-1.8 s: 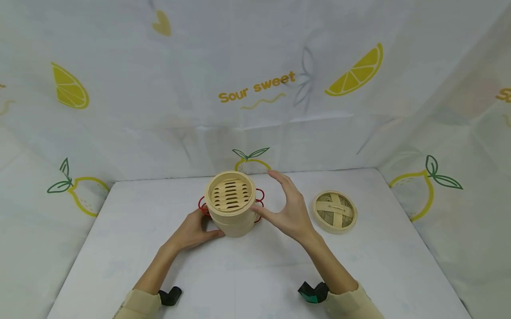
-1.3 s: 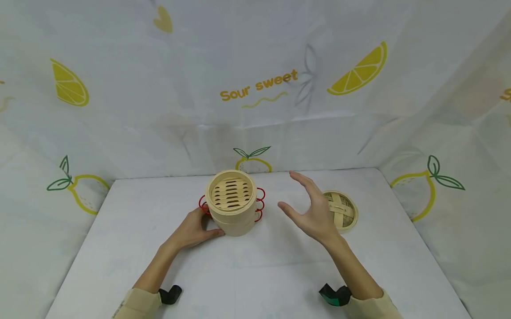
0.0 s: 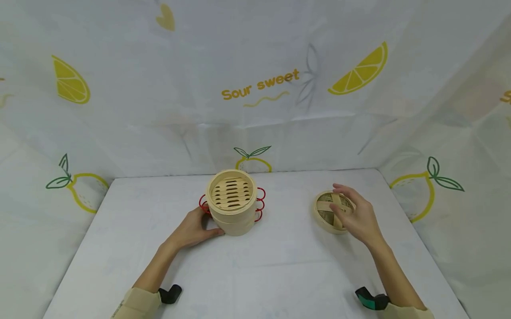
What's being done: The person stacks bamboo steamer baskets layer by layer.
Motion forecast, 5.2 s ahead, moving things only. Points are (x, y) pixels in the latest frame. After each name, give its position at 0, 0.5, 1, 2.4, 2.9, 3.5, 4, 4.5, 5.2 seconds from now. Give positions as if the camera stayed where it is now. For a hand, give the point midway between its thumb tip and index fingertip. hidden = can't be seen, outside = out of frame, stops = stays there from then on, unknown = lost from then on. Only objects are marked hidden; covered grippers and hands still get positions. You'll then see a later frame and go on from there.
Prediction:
round woven bamboo steamer lid: (335, 211) (335, 211) (335, 211) (334, 211) (334, 211) (327, 207) (322, 198) (313, 190) (298, 183)
right hand: (338, 201) (344, 206) (343, 208) (344, 208) (343, 208) (339, 205) (332, 197) (325, 189) (308, 181)

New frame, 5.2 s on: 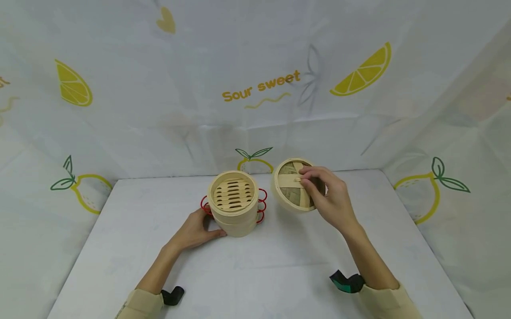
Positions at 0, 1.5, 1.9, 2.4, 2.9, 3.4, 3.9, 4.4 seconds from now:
round woven bamboo steamer lid: (299, 184) (270, 187) (265, 187) (255, 185) (249, 185) (238, 186) (233, 184) (231, 185)
right hand: (309, 182) (282, 185) (276, 184) (266, 182) (258, 182) (248, 182) (242, 180) (239, 180)

